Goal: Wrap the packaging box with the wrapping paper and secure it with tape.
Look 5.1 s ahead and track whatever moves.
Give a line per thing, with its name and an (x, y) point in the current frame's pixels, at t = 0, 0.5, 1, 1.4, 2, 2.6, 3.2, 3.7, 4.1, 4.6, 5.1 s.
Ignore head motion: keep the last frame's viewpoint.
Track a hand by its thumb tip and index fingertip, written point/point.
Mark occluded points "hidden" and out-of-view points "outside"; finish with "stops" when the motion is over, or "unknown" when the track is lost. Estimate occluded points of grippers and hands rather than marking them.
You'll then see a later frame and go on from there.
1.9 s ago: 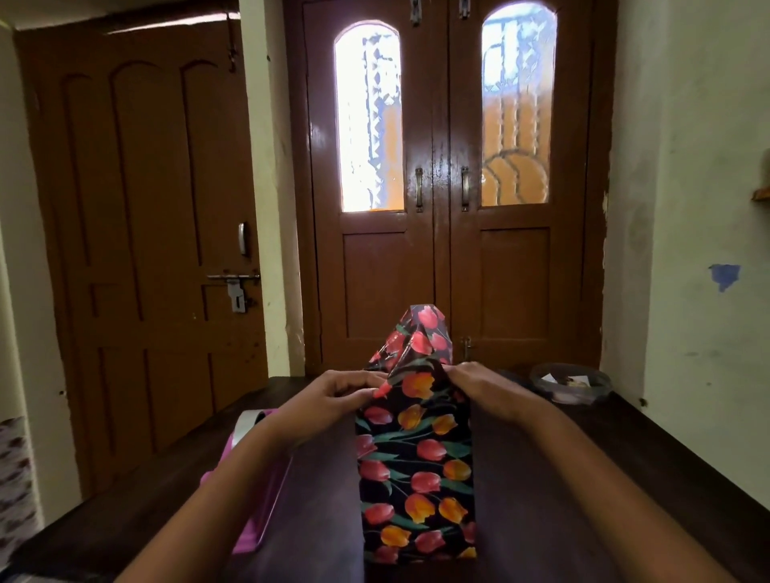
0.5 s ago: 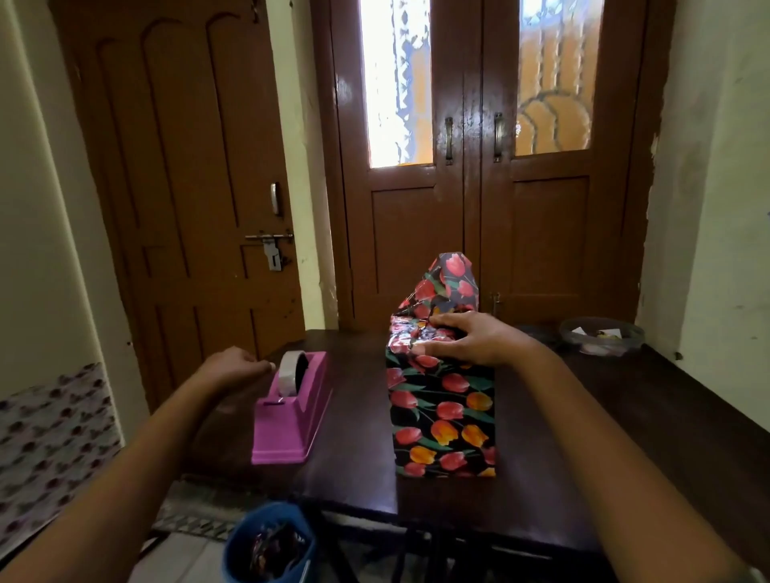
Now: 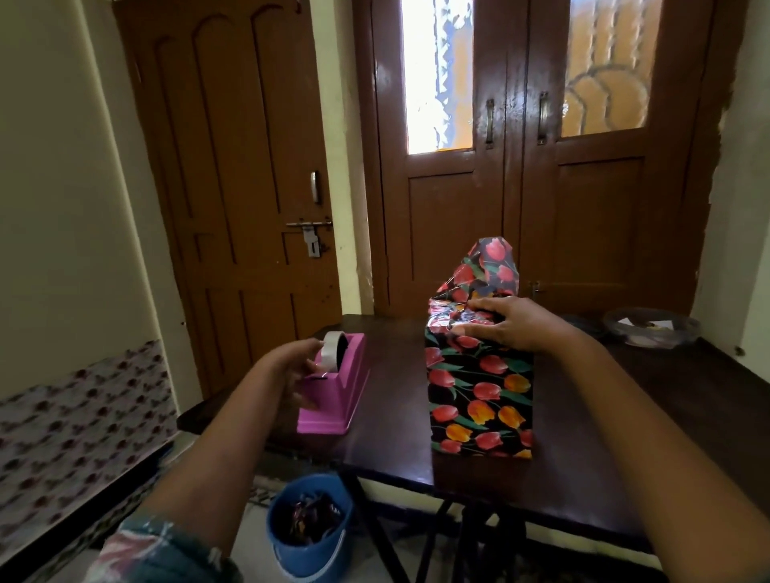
piece of clear tape: hidden hidden (310, 393) (319, 351) (468, 305) hidden hidden hidden hidden hidden hidden
left hand: (328, 348)/(324, 370) (314, 353)/(319, 358) (312, 398)/(314, 414) (312, 360)/(312, 378) (470, 300)/(452, 309) (453, 297)/(440, 293) (469, 342)/(476, 300) (487, 249)/(498, 241) (470, 285)/(458, 283) (478, 273)/(469, 267) (475, 285)/(465, 273)
right hand: (456, 324)/(466, 296) (459, 323)/(468, 295) (462, 323)/(468, 294) (461, 324)/(469, 284) (453, 326)/(491, 268) (455, 326)/(466, 293) (492, 355)/(489, 299) (490, 321)/(493, 319) (474, 280)/(474, 260) (483, 275)/(479, 269) (470, 239)/(477, 255)

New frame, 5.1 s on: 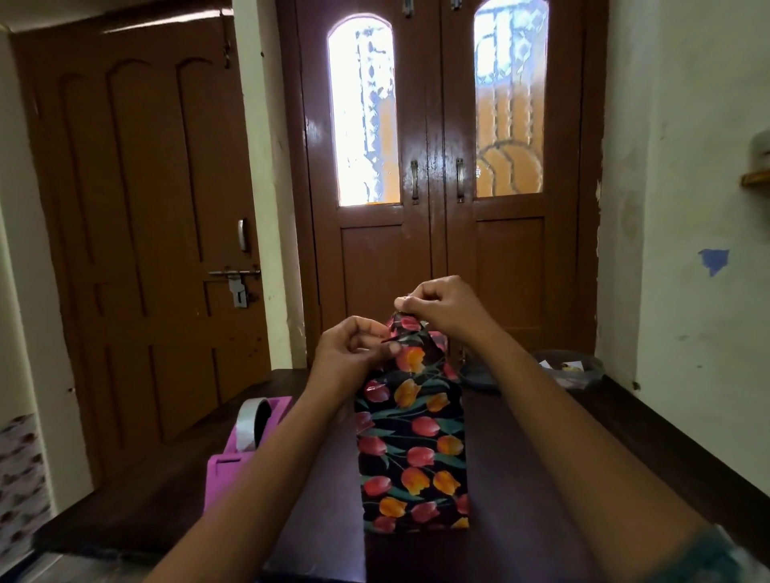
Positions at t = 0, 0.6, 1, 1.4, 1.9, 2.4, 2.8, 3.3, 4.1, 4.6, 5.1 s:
left hand: (400, 347)/(391, 335) (402, 344)/(391, 325) (394, 322)/(397, 324) (389, 309)/(397, 315) (397, 324)/(397, 318) (404, 353)/(398, 345) (404, 358)/(405, 355) (389, 346)/(402, 360) (252, 390)/(245, 407) (246, 430)/(232, 449) (225, 410)/(238, 429)
right hand: (394, 299)/(402, 315) (393, 295)/(412, 318) (417, 313)/(419, 304) (414, 333)/(408, 328) (392, 390)/(401, 371) (407, 373)/(426, 321) (406, 378)/(420, 327) (387, 370)/(390, 347) (391, 373)/(394, 353) stops

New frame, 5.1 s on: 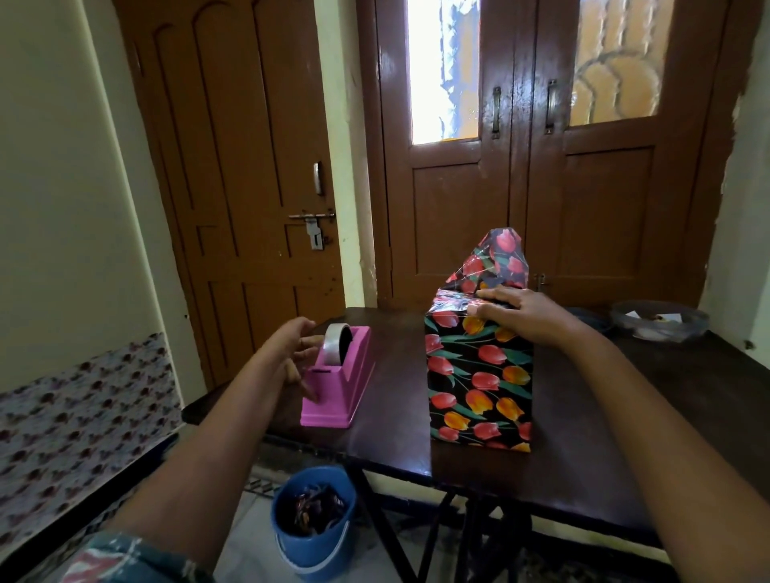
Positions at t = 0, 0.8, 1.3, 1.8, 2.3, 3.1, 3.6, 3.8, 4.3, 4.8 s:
piece of clear tape: hidden (316, 382) (316, 374) (320, 387) (303, 385) (492, 281) hidden hidden hidden hidden
left hand: (317, 329)/(327, 346) (320, 389)/(321, 404) (315, 377)/(299, 388) (321, 394)/(322, 406) (304, 381)/(295, 392) (486, 284)/(476, 293) (475, 287)/(460, 294) (479, 295)/(435, 320) (469, 290)/(459, 313) (422, 298)/(432, 324)
right hand: (472, 305)/(475, 287) (471, 304)/(474, 289) (481, 296)/(478, 277) (476, 296)/(487, 272) (478, 298)/(495, 271) (477, 298)/(512, 246) (479, 296)/(511, 250) (475, 299)/(504, 254) (465, 292)/(473, 286) (482, 321)/(484, 296)

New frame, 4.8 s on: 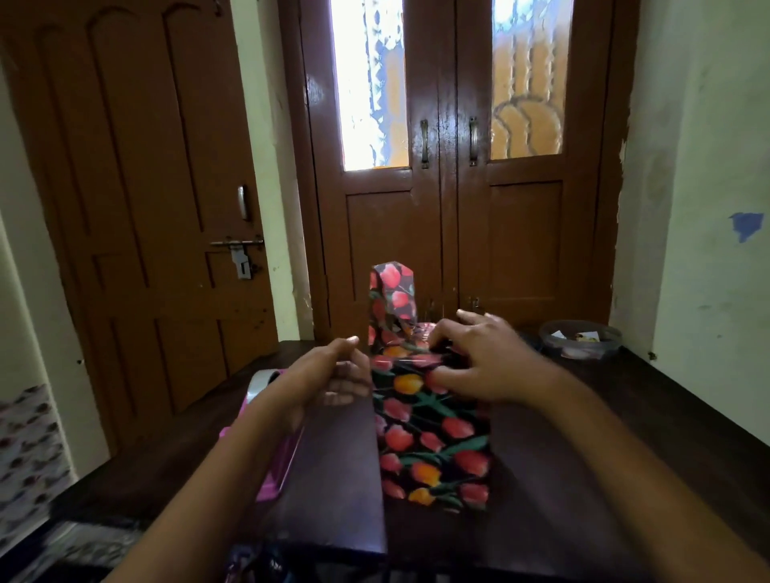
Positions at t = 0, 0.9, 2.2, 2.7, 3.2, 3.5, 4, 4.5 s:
box wrapped in tulip-print paper: (430, 417) (437, 396) (434, 394) (430, 398) (425, 407) stops
left hand: (358, 338)/(371, 367) (397, 340)/(409, 330) (397, 327)/(402, 299) (419, 287)/(420, 294) (418, 314)/(413, 318) (422, 325)/(407, 314) (416, 329)/(402, 341) (405, 317)/(401, 328)
right hand: (423, 364)/(424, 334) (464, 364)/(446, 332) (411, 263)/(427, 236) (466, 237)/(456, 245) (441, 328)/(450, 315) (443, 329)/(452, 316) (445, 301)/(445, 296) (408, 333)/(414, 321)

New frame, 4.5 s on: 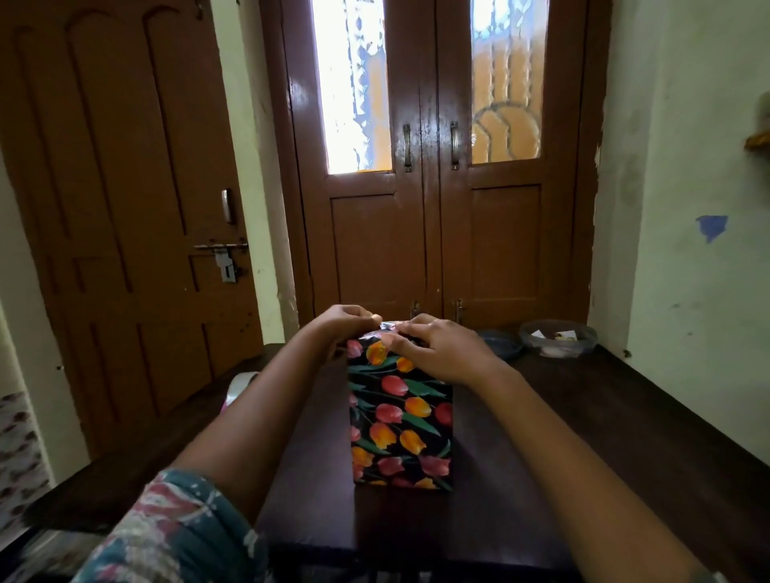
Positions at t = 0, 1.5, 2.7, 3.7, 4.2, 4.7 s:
piece of clear tape: hidden hidden (310, 324) (408, 329) hidden hidden
left hand: (382, 318)/(379, 329) (215, 417)/(212, 424) (297, 329)/(301, 339) (382, 327)/(363, 330) (393, 326)/(380, 357) (371, 312)/(367, 349)
right hand: (382, 333)/(391, 322) (374, 346)/(397, 322) (395, 335)/(402, 320) (393, 335)/(433, 308) (402, 299)/(428, 314) (420, 303)/(429, 333)

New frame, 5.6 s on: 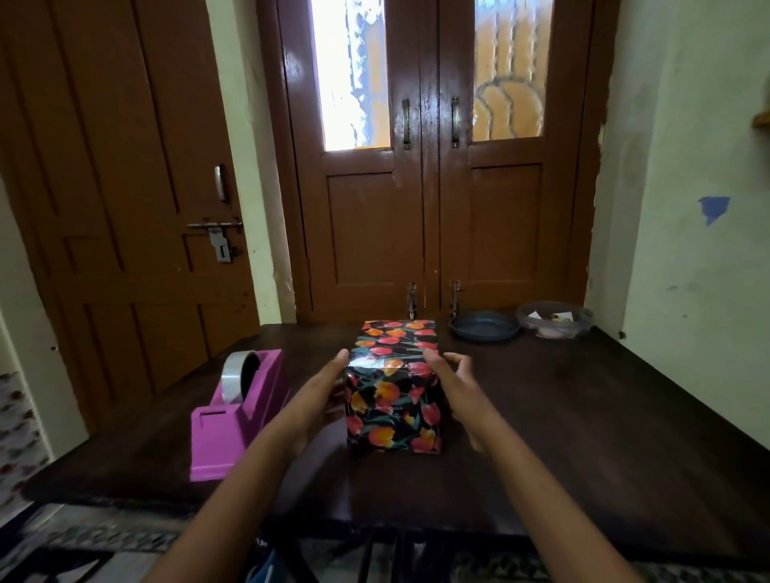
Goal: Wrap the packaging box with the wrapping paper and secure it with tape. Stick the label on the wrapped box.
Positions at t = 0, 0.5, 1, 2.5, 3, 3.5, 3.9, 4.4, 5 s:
box wrapped in tulip-print paper: (395, 385) (421, 385) (427, 376) (362, 377) stops
clear plastic bowl: (555, 320) (555, 320) (555, 320) (555, 320) (561, 321) (573, 353) (587, 398) stops
white label with red print: hidden hidden hidden hidden hidden (560, 341) (560, 341) (575, 403) (585, 380)
left hand: (353, 349)/(358, 366) (419, 324)/(425, 325) (403, 327)/(405, 338) (586, 314)/(580, 314) (567, 336)/(559, 306) (582, 385)/(592, 349) (564, 370)/(576, 357) (581, 399)/(585, 395) (579, 365)/(586, 365)
right hand: (426, 348)/(434, 351) (473, 365)/(454, 350) (454, 354)/(466, 339) (600, 352)/(617, 338) (601, 385)/(619, 371) (627, 347)/(652, 339) (634, 392)/(641, 365) (634, 390)/(653, 366) (634, 364)/(631, 375)

